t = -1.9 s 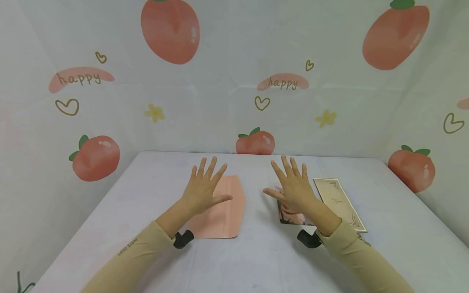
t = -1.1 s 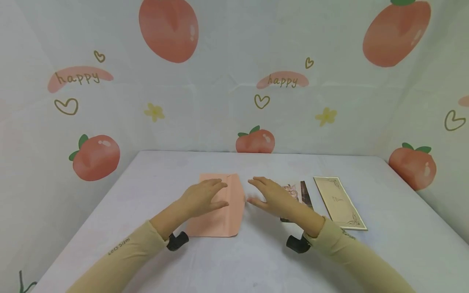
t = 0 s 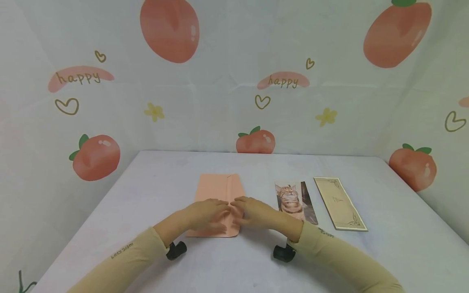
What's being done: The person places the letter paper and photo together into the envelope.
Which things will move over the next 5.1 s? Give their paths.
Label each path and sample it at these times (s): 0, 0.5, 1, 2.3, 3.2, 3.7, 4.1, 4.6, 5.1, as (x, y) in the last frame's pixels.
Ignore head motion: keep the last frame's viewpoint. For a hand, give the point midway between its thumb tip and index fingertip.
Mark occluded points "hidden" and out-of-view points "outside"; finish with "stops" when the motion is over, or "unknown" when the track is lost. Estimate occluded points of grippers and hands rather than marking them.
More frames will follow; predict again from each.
left hand: (225, 221) (224, 224) (223, 226) (220, 228) stops
right hand: (230, 214) (230, 218) (230, 220) (230, 219) (245, 204) (265, 198) (282, 192) (304, 190) (308, 196)

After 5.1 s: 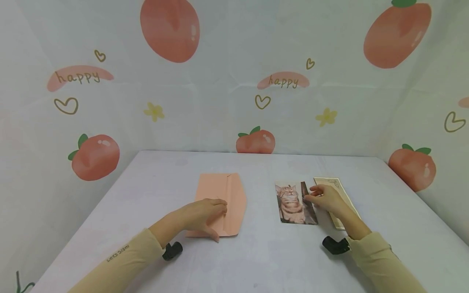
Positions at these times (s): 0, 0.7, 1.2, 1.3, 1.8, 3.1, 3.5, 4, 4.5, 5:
cat photo: (296, 202) (296, 203) (296, 201) (296, 201) (295, 199) (288, 192) (283, 192) (278, 194) (274, 194) (269, 194)
right hand: (308, 196) (307, 199) (307, 199) (308, 198) (308, 192) (300, 183) (295, 183) (290, 184) (285, 183) (280, 184)

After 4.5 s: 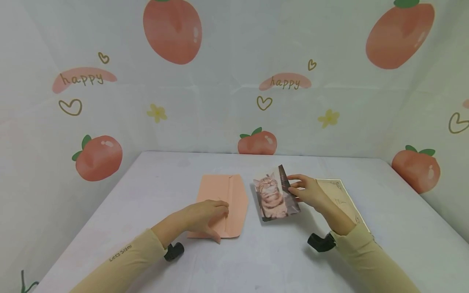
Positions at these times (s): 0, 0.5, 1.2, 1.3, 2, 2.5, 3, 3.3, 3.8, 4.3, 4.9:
cat photo: (276, 195) (271, 195) (264, 197) (263, 197) (259, 199) (256, 200) (252, 201) (251, 202) (248, 201) (243, 202) (235, 202)
right hand: (287, 184) (281, 185) (275, 185) (274, 186) (270, 187) (267, 188) (262, 189) (261, 190) (259, 191) (254, 191) (249, 193)

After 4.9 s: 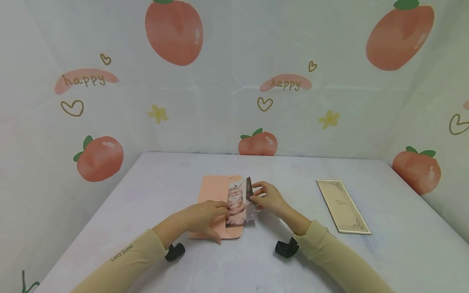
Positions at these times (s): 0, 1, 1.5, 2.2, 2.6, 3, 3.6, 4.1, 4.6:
right hand: (249, 193) (243, 196) (242, 198) (238, 199) (236, 200) (235, 200) (232, 201) (230, 201) (228, 202)

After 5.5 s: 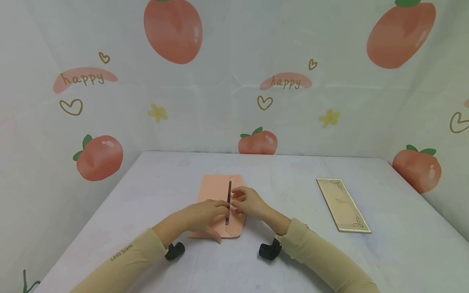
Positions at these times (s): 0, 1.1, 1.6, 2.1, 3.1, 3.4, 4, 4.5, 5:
cream letter paper with ornate border: (342, 204) (342, 204) (342, 204) (342, 204) (342, 204) (342, 204) (342, 202) (341, 199) (338, 195)
right hand: (229, 199) (271, 190) (313, 185) (348, 188) (352, 201) (351, 202) unknown

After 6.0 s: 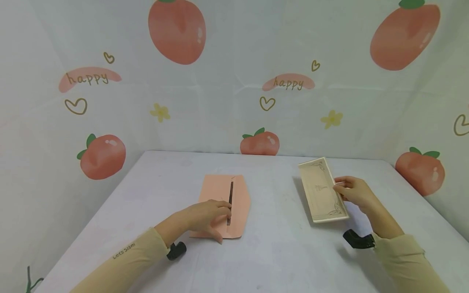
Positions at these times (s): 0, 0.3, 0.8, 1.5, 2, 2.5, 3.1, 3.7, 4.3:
cream letter paper with ornate border: (322, 190) (319, 189) (313, 188) (299, 186) (292, 185) (287, 186) (280, 189) (273, 190) (265, 194)
right hand: (335, 185) (330, 185) (324, 183) (310, 180) (302, 179) (297, 179) (290, 179) (283, 182) (274, 184)

